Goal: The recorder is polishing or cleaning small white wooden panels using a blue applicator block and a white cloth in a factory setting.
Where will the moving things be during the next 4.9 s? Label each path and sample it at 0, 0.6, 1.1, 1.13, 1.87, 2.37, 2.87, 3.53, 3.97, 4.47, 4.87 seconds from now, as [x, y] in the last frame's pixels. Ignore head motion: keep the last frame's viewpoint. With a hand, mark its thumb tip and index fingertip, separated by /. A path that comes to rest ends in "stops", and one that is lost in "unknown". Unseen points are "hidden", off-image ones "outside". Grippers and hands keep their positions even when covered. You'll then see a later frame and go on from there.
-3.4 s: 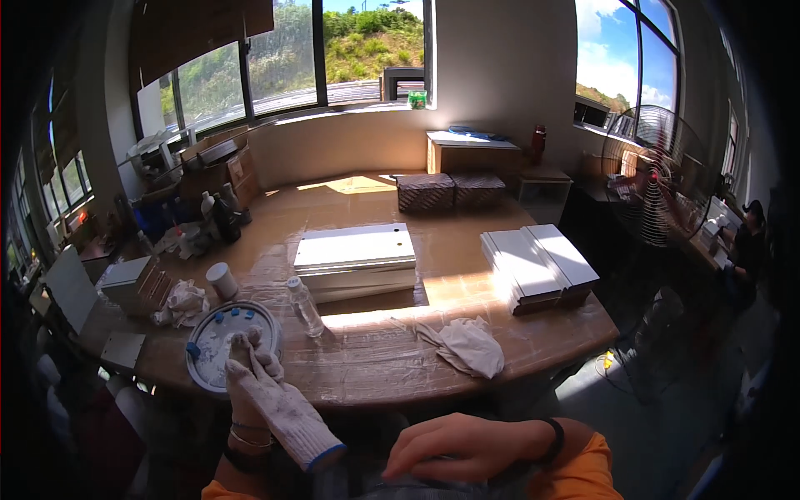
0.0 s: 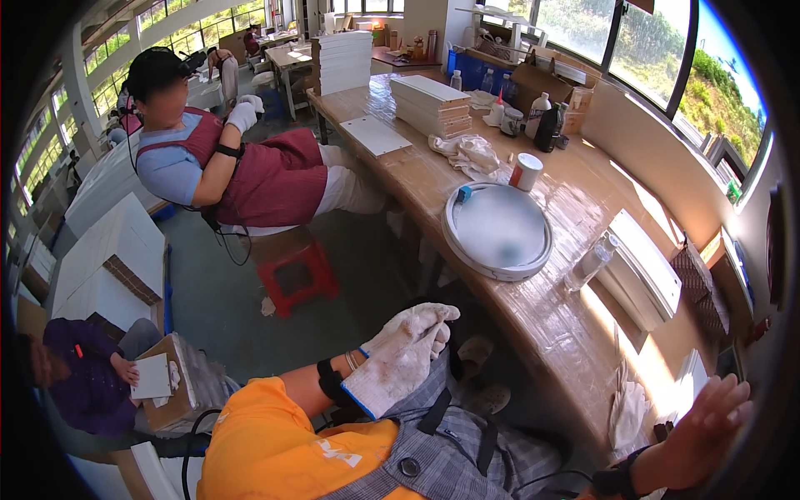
left hand: [439, 310]/[451, 315] [511, 347]/[511, 310] [514, 326]/[520, 307] [512, 326]/[519, 308] [445, 317]/[448, 304] [498, 352]/[490, 338] [495, 371]/[498, 358] [510, 399]/[511, 398] [506, 405]/[511, 408] [509, 390]/[506, 379] [510, 405]/[505, 397]

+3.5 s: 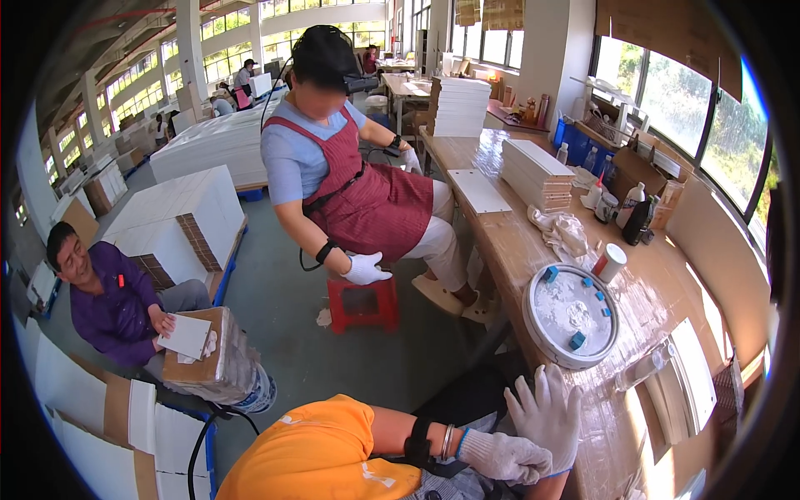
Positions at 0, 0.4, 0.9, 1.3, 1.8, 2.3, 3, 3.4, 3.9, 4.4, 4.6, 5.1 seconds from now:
white wooden panel with holes and groove: [694, 370] [694, 370] [694, 370] [694, 370] [694, 370] [685, 380] hidden [617, 478] [566, 450] [574, 453] [552, 455] [551, 447]
white wiping cloth: outside outside outside outside outside outside outside outside [626, 498] [516, 445] [570, 427] [564, 421]
left hand: [531, 479]/[531, 479] [524, 484]/[527, 487] [531, 471]/[532, 460] [526, 485]/[524, 477] [577, 403]/[573, 398] [570, 411]/[567, 405] [569, 383]/[566, 376] [603, 373]/[606, 410] [540, 399]/[548, 406] [532, 435]/[540, 424] [521, 411]/[538, 430] [510, 391]/[539, 419]
right hand: [561, 401]/[549, 374] [578, 401]/[568, 383] [602, 419]/[599, 397] [608, 430]/[599, 392] [647, 403]/[672, 383] [675, 411]/[686, 408] unknown

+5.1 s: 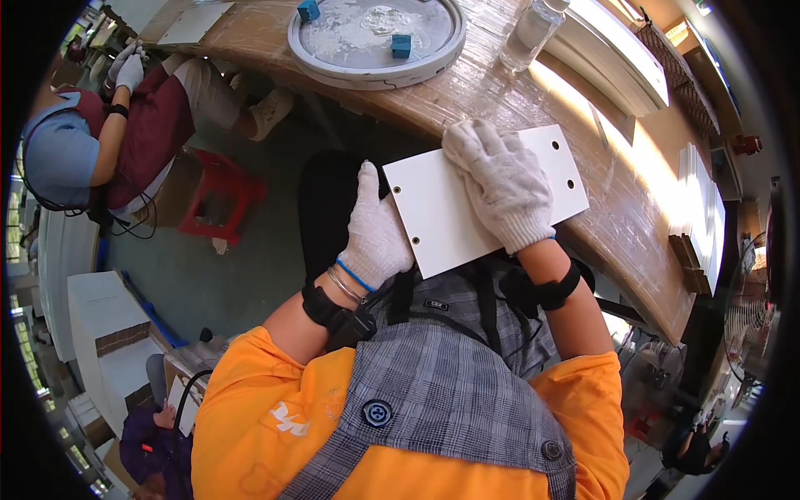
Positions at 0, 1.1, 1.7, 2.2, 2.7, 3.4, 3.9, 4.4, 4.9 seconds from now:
white wooden panel with holes and groove: [481, 200] [566, 160] [526, 202] [505, 196] [521, 199] [545, 219] [646, 287] [710, 228] [706, 213]
white wiping cloth: [472, 150] [639, 264] [516, 154] [574, 144] [607, 158] [626, 193] stops
left hand: [368, 163]/[440, 165] [471, 202]/[469, 169] [440, 237]/[470, 233] [441, 239]/[444, 211] [443, 219]/[448, 205] [411, 198]/[423, 191] [589, 165]/[591, 184] [556, 156]/[555, 148] [554, 160]/[555, 150]
right hand: [469, 163]/[460, 130] [658, 247]/[669, 231] [517, 177]/[526, 143] [578, 158]/[590, 134] [613, 167]/[626, 146] [625, 254]/[610, 239] [644, 347]/[633, 327] [696, 263]/[695, 252] [701, 236]/[696, 228]

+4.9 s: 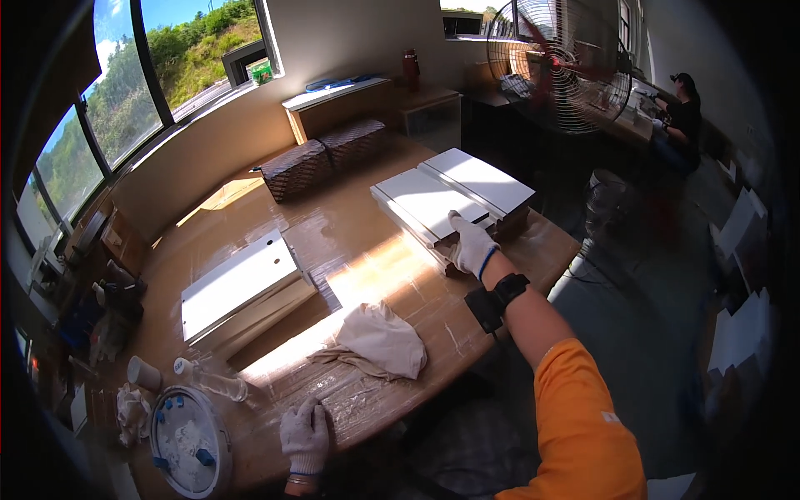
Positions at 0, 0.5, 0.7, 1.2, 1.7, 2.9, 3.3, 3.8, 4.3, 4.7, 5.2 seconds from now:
white wooden panel with holes and groove: [238, 282] [238, 282] [238, 282] [238, 282] [236, 285] [321, 488] outside outside [334, 479] [302, 475] [334, 477]
white wiping cloth: [379, 343] [379, 343] [379, 343] [379, 343] [379, 343] [362, 338] [297, 439] [313, 404] [355, 385] [271, 458] [383, 343]
left hand: [320, 410]/[314, 401] [309, 411]/[304, 405] [313, 411]/[310, 405] [328, 403]/[323, 396] [332, 406]/[324, 398] outside/[294, 487] outside/[293, 493] outside/[295, 488] outside/[307, 497] outside outside
right hand: [452, 213]/[444, 217] [413, 254]/[426, 229] [428, 248]/[431, 228] [353, 256]/[351, 215] [271, 311]/[280, 279] [366, 348]/[347, 311] [336, 453]/[305, 425] [314, 416]/[299, 388] [368, 392]/[352, 366] [314, 473]/[271, 444] [382, 334]/[375, 314]

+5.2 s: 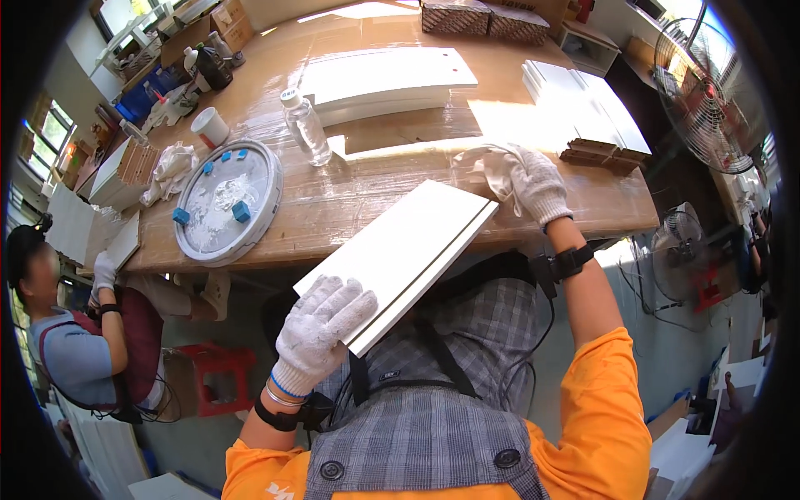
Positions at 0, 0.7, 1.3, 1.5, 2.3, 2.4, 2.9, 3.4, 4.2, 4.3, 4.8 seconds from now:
white wooden panel with holes and groove: [398, 260] [391, 272] [378, 272] [387, 270] [374, 260] [374, 260] [378, 259] [390, 253] [393, 255] stops
white wiping cloth: [500, 169] [439, 176] [437, 176] [440, 173] [474, 166] stops
blue applicator block: [240, 211] [240, 211] [240, 211] [240, 211] [240, 211] [240, 211] [240, 211] [240, 211] [245, 215] [241, 211] [217, 242]
left hand: [353, 326]/[367, 302] [350, 321]/[300, 289] [305, 314]/[327, 301] [331, 308]/[347, 295] [295, 311]/[319, 285] [287, 309]/[314, 285] [328, 309]/[326, 290] [296, 310]/[289, 300] [259, 213]/[231, 224] [253, 217]/[232, 218] [223, 250]/[211, 227]
right hand: [506, 160]/[506, 143] [453, 188]/[446, 155] [455, 179]/[446, 154] [460, 178]/[449, 149] [433, 193]/[428, 171] [433, 193]/[428, 172] [437, 192]/[432, 172] [436, 190]/[431, 171] [439, 196]/[433, 176] stops

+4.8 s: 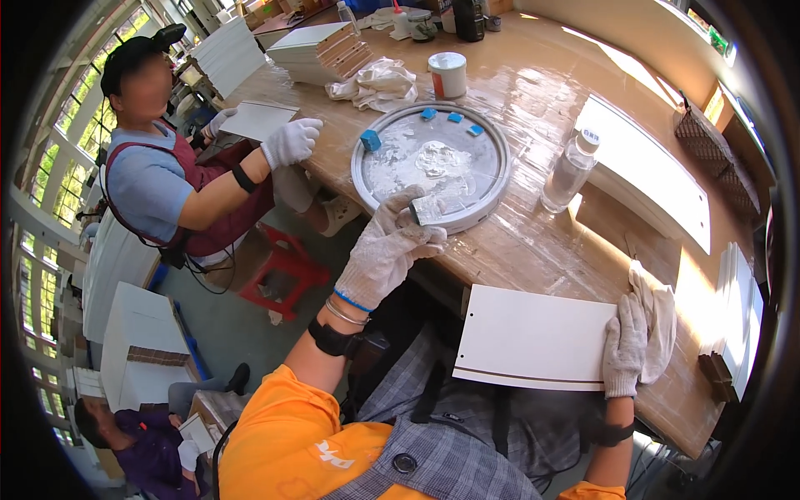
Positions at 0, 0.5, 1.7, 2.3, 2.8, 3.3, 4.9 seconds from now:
white wooden panel with holes and groove: [538, 337] [538, 339] [535, 345] [535, 346] [534, 352] [535, 355] hidden
blue applicator block: [418, 212] [416, 216] [417, 225] [404, 184] [420, 144] [431, 145] [432, 139]
left hand: [421, 227]/[419, 189] [411, 231]/[418, 197] [412, 237]/[413, 209] [405, 198]/[402, 171] [419, 149]/[422, 131] [429, 149]/[437, 134] [424, 143]/[440, 132]

